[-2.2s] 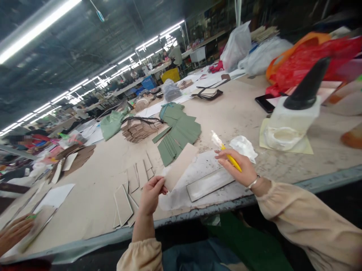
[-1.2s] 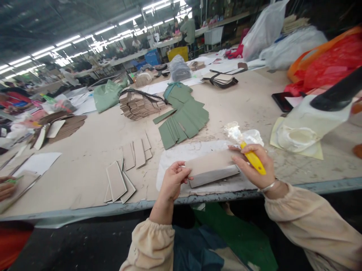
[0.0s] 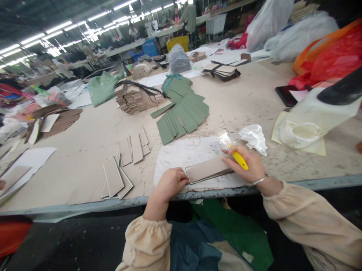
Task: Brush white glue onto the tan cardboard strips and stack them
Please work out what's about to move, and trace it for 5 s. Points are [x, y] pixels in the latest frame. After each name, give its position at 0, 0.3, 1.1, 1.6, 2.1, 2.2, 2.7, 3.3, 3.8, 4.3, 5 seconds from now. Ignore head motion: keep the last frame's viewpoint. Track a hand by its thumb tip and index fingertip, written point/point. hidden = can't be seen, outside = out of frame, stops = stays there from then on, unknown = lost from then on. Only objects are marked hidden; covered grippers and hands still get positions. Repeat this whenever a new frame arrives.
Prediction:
yellow-handled glue brush: [234, 152] [233, 153] [232, 154] [232, 154] [230, 154] [230, 154] [230, 154] [230, 153] [230, 153] [230, 153] [225, 166]
right hand: [226, 160]/[229, 155] [227, 161]/[227, 156] [226, 162]/[227, 157] [226, 162]/[227, 158] [227, 162]/[227, 158] [227, 162]/[227, 158] [226, 162]/[226, 158] [225, 161]/[225, 158] [226, 162]/[225, 158] [226, 162]/[224, 159] [215, 181]/[220, 171]

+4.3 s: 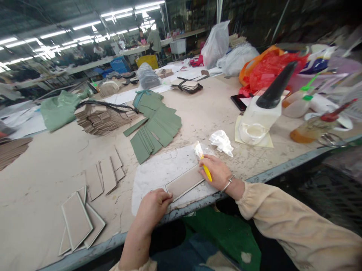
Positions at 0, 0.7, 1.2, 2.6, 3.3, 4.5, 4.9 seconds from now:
yellow-handled glue brush: [203, 162] [202, 175] [204, 174] [217, 148] [216, 148] [214, 146] [210, 149]
tan cardboard strip: [186, 182] [186, 182] [187, 182] [191, 172] [194, 179] [90, 194] [57, 222]
green-backed pale strip: [186, 184] [186, 184] [187, 183] [191, 174] [194, 180] [93, 194] [58, 223]
left hand: [170, 198]/[172, 202] [171, 197]/[172, 203] [164, 185]/[165, 185] [157, 176]/[172, 182] [174, 182]/[183, 186] [89, 209]/[95, 206] [84, 208]/[82, 203]
right hand: [201, 171]/[199, 168] [195, 193]/[198, 181] [198, 190]/[201, 180] [209, 151]/[215, 154] [208, 149]/[213, 153] [205, 153]/[210, 150] [204, 157]/[207, 156]

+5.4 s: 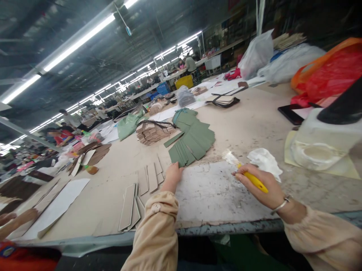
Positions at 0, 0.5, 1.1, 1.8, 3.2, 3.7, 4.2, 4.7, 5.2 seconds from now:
yellow-handled glue brush: [244, 172] [256, 163] [246, 174] [227, 191] [225, 195] [233, 190] [242, 185] [225, 196] [255, 190]
green-backed pale strip: [175, 157] [175, 169] [212, 195] [217, 202] hidden hidden [218, 205] [220, 206] [223, 203]
left hand: [183, 168]/[181, 165] [163, 176]/[167, 179] [192, 195]/[191, 205] [206, 215]/[202, 196] unknown
right hand: [237, 178]/[238, 175] [276, 152]/[260, 162] [247, 173]/[244, 172] [223, 190]/[223, 191] [219, 197]/[221, 196] unknown

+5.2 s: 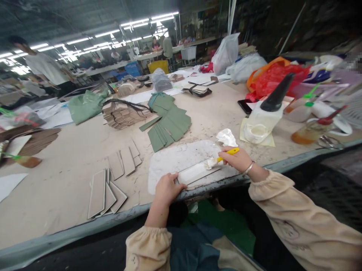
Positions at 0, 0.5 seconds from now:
yellow-handled glue brush: [222, 157] [206, 176]
right hand: [219, 155]/[220, 160] [203, 173]/[206, 176]

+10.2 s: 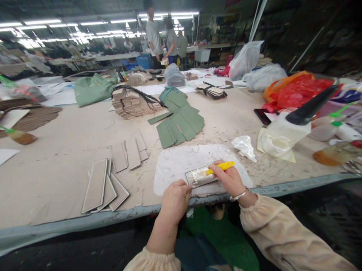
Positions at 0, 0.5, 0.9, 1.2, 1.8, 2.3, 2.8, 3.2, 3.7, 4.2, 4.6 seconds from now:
yellow-handled glue brush: [213, 170] [228, 170] [249, 169] [262, 166] [236, 173] [265, 164] [259, 164] [251, 165] [255, 166] [249, 155] [240, 153]
left hand: [189, 190]/[192, 192] [191, 189]/[192, 195] [193, 187]/[194, 193] [194, 187]/[195, 194] [194, 188]/[195, 195] [194, 188]/[195, 194] [195, 188]/[195, 195] [194, 188]/[195, 195] [195, 190]/[196, 195] [144, 163]/[135, 161] [135, 165]/[129, 162]
right hand: [212, 165]/[211, 171] [227, 166]/[227, 171] [249, 163]/[247, 168] [261, 161]/[259, 166] [236, 168]/[234, 173] [262, 159]/[259, 163] [257, 159]/[255, 165] [251, 160]/[248, 164] [254, 159]/[252, 163] [259, 154]/[248, 156] [249, 149]/[242, 151]

